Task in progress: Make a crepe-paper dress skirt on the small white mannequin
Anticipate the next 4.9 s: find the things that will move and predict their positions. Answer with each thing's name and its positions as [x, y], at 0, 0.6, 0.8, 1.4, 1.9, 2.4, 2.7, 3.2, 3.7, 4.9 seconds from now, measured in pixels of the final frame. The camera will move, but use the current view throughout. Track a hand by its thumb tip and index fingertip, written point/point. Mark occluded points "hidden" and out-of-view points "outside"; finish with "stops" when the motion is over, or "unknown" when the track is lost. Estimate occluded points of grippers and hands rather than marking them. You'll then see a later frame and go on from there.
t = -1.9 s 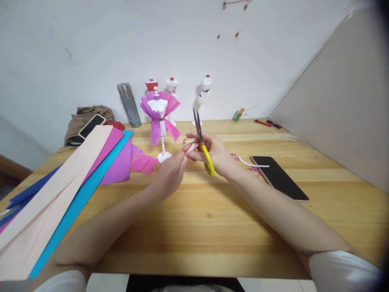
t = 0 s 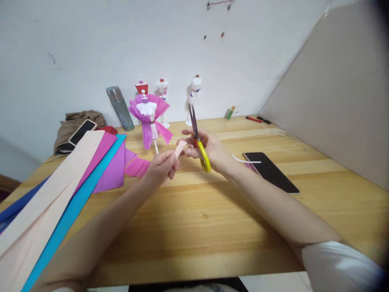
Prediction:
scissors with yellow and red handles: [198, 139] [197, 147] [200, 150] [202, 140] [199, 143] [196, 142] [194, 146] [207, 133] [198, 143] [193, 149]
small pleated pale pink crepe paper: [179, 150] [176, 174] [177, 173] [180, 150] [183, 151] [182, 151] [182, 152] [181, 153] [182, 160] [183, 152]
left hand: [181, 154]/[178, 166] [189, 159]/[186, 174] [186, 156]/[189, 169] [179, 154]/[177, 163] [181, 157]/[178, 169] [178, 158]/[174, 169] [180, 159]/[174, 170] [181, 160]/[181, 167] [184, 162]/[184, 171] [185, 158]/[179, 170]
right hand: [181, 155]/[184, 135] [182, 161]/[179, 140] [183, 163]/[179, 142] [184, 154]/[183, 133] [180, 157]/[182, 137] [178, 158]/[182, 135] [177, 158]/[181, 137] [187, 143]/[191, 127] [180, 153]/[184, 134] [177, 158]/[181, 140]

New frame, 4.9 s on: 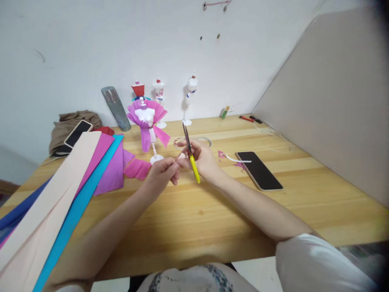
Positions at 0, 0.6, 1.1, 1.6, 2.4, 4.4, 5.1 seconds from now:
scissors with yellow and red handles: [190, 153] [199, 150] [199, 162] [194, 174] [187, 178] [190, 176] [195, 157]
small pleated pale pink crepe paper: [181, 157] [165, 167] [164, 167] [164, 167] [169, 171] [166, 172] [171, 158]
left hand: [183, 163]/[177, 174] [172, 163]/[167, 171] [169, 164]/[165, 172] [169, 163]/[165, 172] [176, 168]/[172, 176] [175, 158]/[177, 164] [172, 157]/[175, 166]
right hand: [175, 163]/[178, 145] [188, 164]/[177, 144] [195, 177]/[180, 154] [199, 182]/[191, 176] [171, 174]/[169, 165] [197, 178]/[182, 174] [196, 174]/[186, 159]

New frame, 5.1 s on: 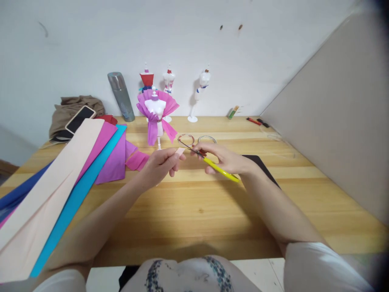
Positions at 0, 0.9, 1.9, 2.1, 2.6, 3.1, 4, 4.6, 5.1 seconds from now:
scissors with yellow and red handles: [202, 156] [198, 161] [199, 162] [199, 162] [205, 163] [206, 164] [199, 160] [195, 165] [195, 165]
small pleated pale pink crepe paper: [178, 154] [180, 157] [180, 156] [180, 156] [183, 159] [184, 160] [178, 154] [182, 153] [175, 150]
left hand: [180, 153]/[182, 163] [180, 157]/[172, 169] [180, 158]/[171, 169] [180, 158]/[172, 171] [182, 160]/[174, 173] [184, 161]/[173, 175] [179, 152]/[173, 167] [178, 154]/[183, 150] [174, 147]/[178, 151]
right hand: [204, 173]/[192, 156] [198, 178]/[188, 165] [199, 177]/[191, 168] [200, 177]/[191, 167] [206, 178]/[194, 168] [208, 178]/[197, 170] [205, 163]/[196, 161] [186, 160]/[181, 153] [175, 144]/[177, 143]

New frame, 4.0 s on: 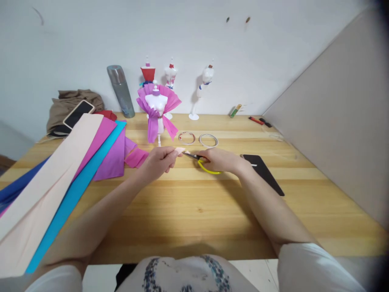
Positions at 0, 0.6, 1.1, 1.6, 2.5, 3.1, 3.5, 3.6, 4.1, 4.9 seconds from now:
small pleated pale pink crepe paper: [179, 152] [183, 151] [176, 148] [178, 148] [181, 133] [179, 132] [180, 135] [180, 135] [181, 141] [180, 140]
left hand: [179, 150]/[173, 165] [179, 152]/[184, 148] [175, 144]/[179, 149] [186, 146]/[185, 150] [183, 136]/[181, 144] [183, 137]/[181, 141] [184, 140]/[183, 143] [184, 140]/[182, 143] [173, 130]/[187, 142] [184, 137]/[183, 146]
right hand: [205, 161]/[196, 160] [186, 159]/[181, 151] [175, 142]/[177, 141] [181, 138]/[178, 129] [184, 127]/[187, 132] [181, 132]/[184, 135] [185, 128]/[185, 136] [182, 132]/[183, 137] [182, 137]/[186, 143] [184, 136]/[182, 135]

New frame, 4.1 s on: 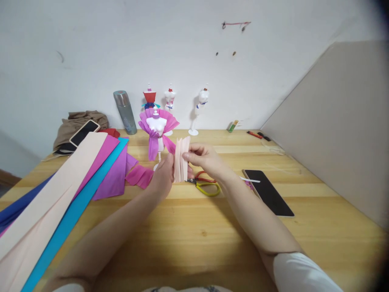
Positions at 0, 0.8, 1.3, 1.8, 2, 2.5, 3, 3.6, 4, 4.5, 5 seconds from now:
small pleated pale pink crepe paper: [181, 160] [180, 158] [182, 159] [180, 159] [180, 161] [182, 165] [179, 167] [177, 167] [179, 166] [181, 169] [180, 169]
left hand: [173, 149]/[187, 159] [183, 156]/[183, 164] [191, 163]/[188, 158] [192, 165]/[189, 157] [194, 169]/[190, 161] [192, 168]/[189, 163] [187, 168]/[187, 162] [185, 166]/[185, 157] [185, 166]/[185, 157] [196, 178]/[193, 165] [193, 176]/[192, 163]
right hand: [181, 157]/[185, 162] [183, 155]/[182, 153] [179, 163]/[186, 161] [183, 163]/[182, 158] [183, 165]/[183, 161] [185, 164]/[189, 166] [182, 168]/[190, 169] [183, 167]/[190, 170] [185, 165]/[191, 168] [186, 169]/[194, 170] [187, 167]/[193, 171]

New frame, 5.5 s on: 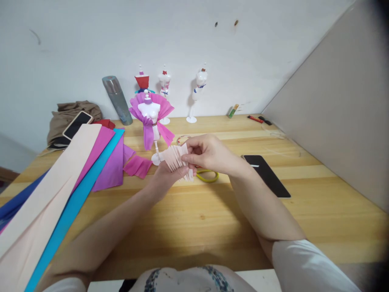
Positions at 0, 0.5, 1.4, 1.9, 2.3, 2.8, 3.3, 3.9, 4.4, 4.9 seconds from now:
small pleated pale pink crepe paper: [177, 160] [178, 162] [180, 198] [175, 180] [182, 157] [172, 151] [169, 146] [163, 143] [164, 143] [167, 144]
left hand: [193, 165]/[192, 166] [191, 167]/[193, 166] [159, 194]/[164, 206] unknown
right hand: [181, 158]/[192, 161] [180, 161]/[190, 163] [203, 221]/[162, 209] [166, 193]/[166, 195] [167, 157]/[167, 159] [175, 158]/[180, 158] [171, 152]/[178, 156] [168, 149]/[172, 150] [167, 148]/[174, 150] [173, 145]/[179, 152]

